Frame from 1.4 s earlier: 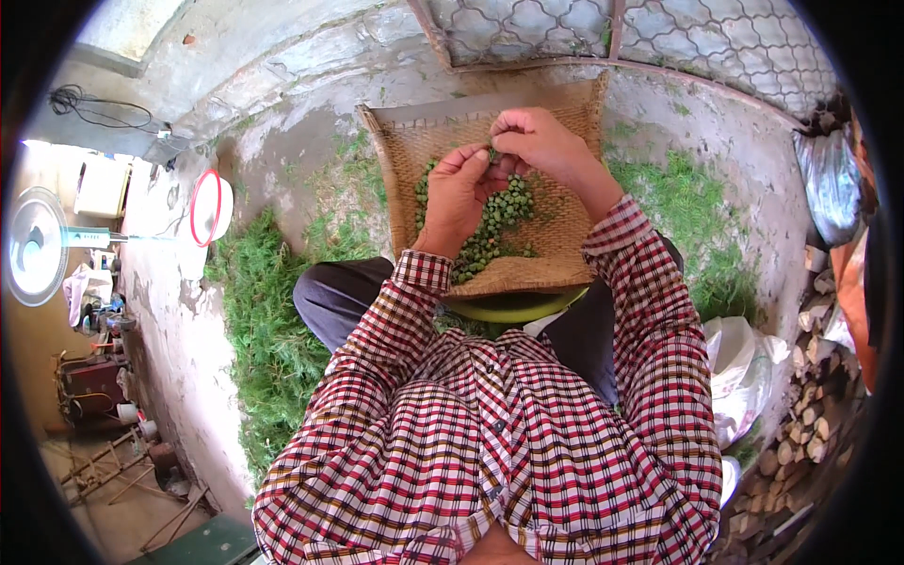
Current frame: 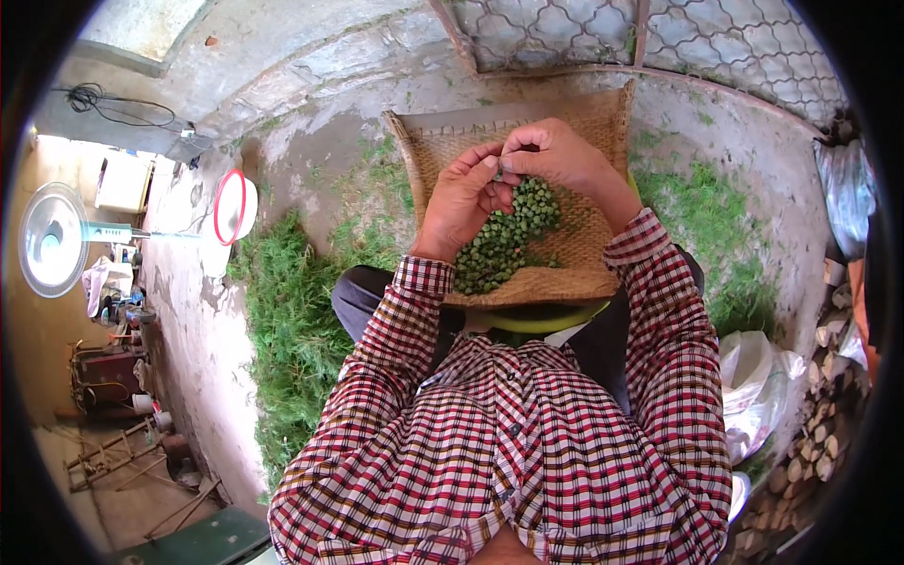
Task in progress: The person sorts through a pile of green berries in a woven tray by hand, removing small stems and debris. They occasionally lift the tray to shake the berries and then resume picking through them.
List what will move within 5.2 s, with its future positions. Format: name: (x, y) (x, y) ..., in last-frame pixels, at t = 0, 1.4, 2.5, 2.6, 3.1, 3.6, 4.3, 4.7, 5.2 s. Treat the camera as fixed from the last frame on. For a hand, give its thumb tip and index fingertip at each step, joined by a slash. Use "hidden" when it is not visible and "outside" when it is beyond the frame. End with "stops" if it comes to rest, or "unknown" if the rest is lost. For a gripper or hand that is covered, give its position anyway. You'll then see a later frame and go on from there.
pile of green berries: (506, 233) (492, 208) (487, 198) (489, 198) (502, 209) (501, 203) (505, 214) (515, 211) (501, 219)
left hand: (491, 157)/(507, 146) (521, 266)/(521, 259) (541, 223)/(546, 222) (543, 226)/(546, 226) (400, 150)/(404, 153) (523, 205)/(528, 169) (517, 213)/(516, 207) (513, 191)/(508, 182) (506, 190)/(506, 186)
right hand: (508, 163)/(511, 170) (628, 64)/(606, 59) (620, 70)/(604, 68) (622, 71)/(599, 66) (611, 64)/(596, 62) (600, 65)/(586, 65) stops

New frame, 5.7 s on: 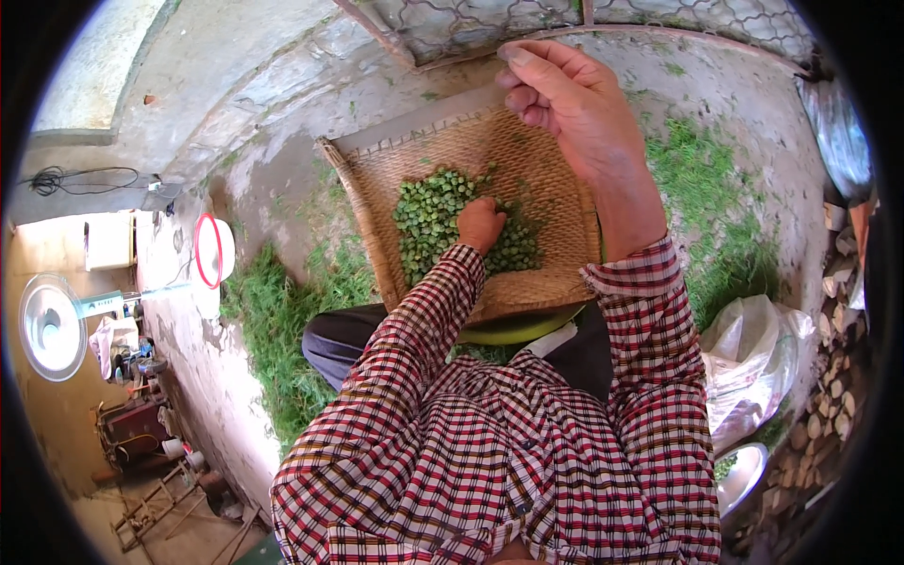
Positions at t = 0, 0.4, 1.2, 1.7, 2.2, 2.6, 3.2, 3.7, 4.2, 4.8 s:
left hand: (499, 213)/(489, 216) (512, 218)/(496, 223) (509, 210)/(503, 218) (435, 208)/(439, 214) (415, 217)/(426, 223) (413, 213)/(424, 213) (413, 220)/(423, 221) (426, 224)/(441, 233) (423, 247)/(421, 252) (394, 228)/(390, 220)
right hand: (521, 57)/(502, 51) (513, 61)/(495, 57) (524, 60)/(506, 58) (459, 174)/(451, 148) (453, 201)/(451, 192) (449, 228)/(445, 210) (451, 233)/(450, 220) (454, 230)/(451, 219) (496, 220)/(487, 215) (473, 177)/(472, 156)

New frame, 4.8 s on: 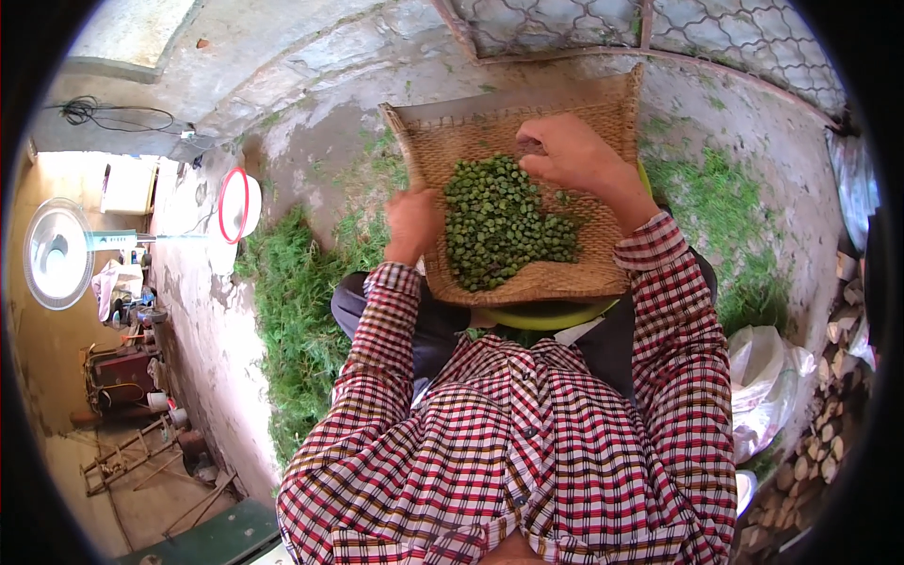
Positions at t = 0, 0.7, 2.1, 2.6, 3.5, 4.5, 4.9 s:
left hand: (435, 205)/(432, 196) (511, 198)/(513, 194) (554, 241)/(558, 238) (554, 241)/(558, 238) (554, 237)/(557, 235) (512, 195)/(511, 195) (461, 200)/(459, 195)
right hand: (530, 160)/(529, 143) (537, 141)/(538, 118) (535, 143)/(539, 126) (534, 149)/(535, 127) (534, 149)/(533, 127) (524, 194)/(520, 186) (547, 192)/(544, 184)

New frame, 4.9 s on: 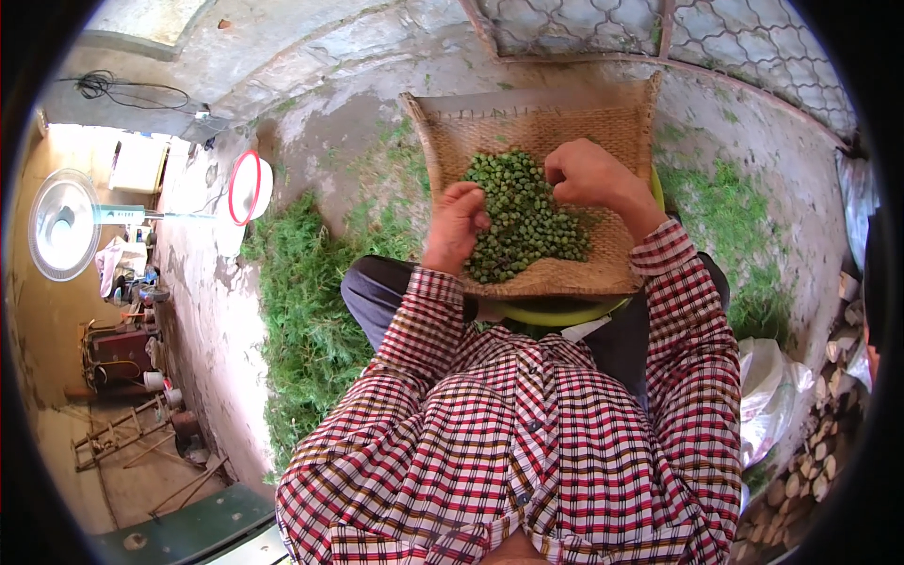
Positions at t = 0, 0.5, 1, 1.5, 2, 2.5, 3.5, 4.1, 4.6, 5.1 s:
left hand: (478, 191)/(476, 186) (472, 214)/(466, 201) (519, 213)/(521, 210) (513, 204)/(509, 204) (502, 186)/(505, 188) (496, 187)/(500, 186) (504, 234)/(511, 231) (505, 215)/(504, 218) (516, 186)/(516, 188) (468, 201)/(470, 197)
right hand: (563, 188)/(561, 180) (555, 179)/(560, 166) (548, 171)/(558, 161) (548, 169)/(558, 159) (545, 179)/(545, 159) (547, 175)/(546, 168) (553, 174)/(559, 166) (550, 179)/(557, 168) (525, 197)/(532, 182) (571, 190)/(571, 186)

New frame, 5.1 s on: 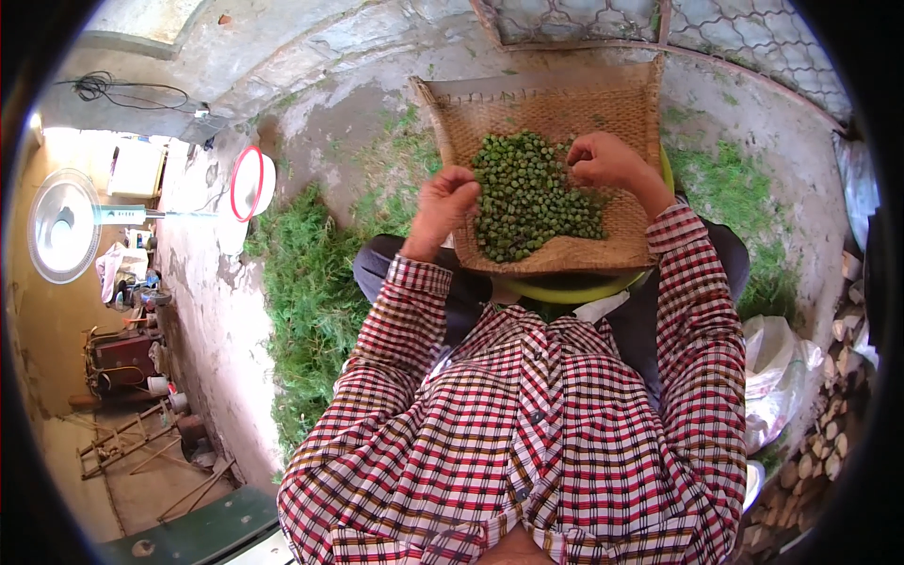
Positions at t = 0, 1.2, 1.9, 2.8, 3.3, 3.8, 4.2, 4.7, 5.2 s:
left hand: (473, 184)/(475, 179) (436, 146)/(423, 130) (438, 152)/(423, 137) (459, 168)/(449, 154) (458, 180)/(449, 163) (476, 160)/(463, 139) (481, 150)/(468, 132) (478, 152)/(465, 135) (404, 91)/(423, 89)
right hand: (575, 171)/(575, 167) (589, 232)/(597, 234) (597, 214)/(601, 220) (570, 284)/(573, 282) (563, 290)/(566, 284) (561, 291)/(563, 286) (565, 298)/(569, 293) (565, 294)/(567, 288) (576, 253)/(578, 244)

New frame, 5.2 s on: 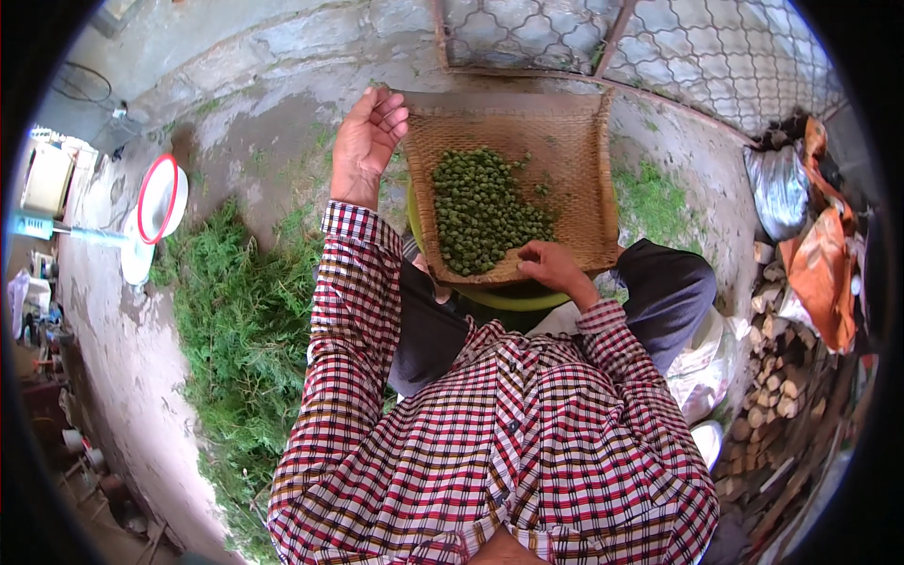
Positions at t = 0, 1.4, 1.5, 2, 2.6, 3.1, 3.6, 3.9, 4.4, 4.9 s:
left hand: (370, 92)/(386, 94) (405, 84)/(424, 87) (405, 83)/(424, 86) (401, 85)/(420, 85) (487, 138)/(487, 136) (521, 185)/(522, 179) (511, 193)/(510, 187) (498, 181)/(493, 172) (501, 164)/(496, 159) (502, 164)/(498, 162)
right hand: (520, 267)/(520, 258) (569, 230)/(573, 212) (553, 222)/(557, 205) (509, 193)/(518, 190) (534, 194)/(535, 198) (532, 192)/(530, 193) (551, 201)/(549, 206) (563, 306)/(564, 304) (575, 246)/(580, 240) (563, 221)/(562, 212)

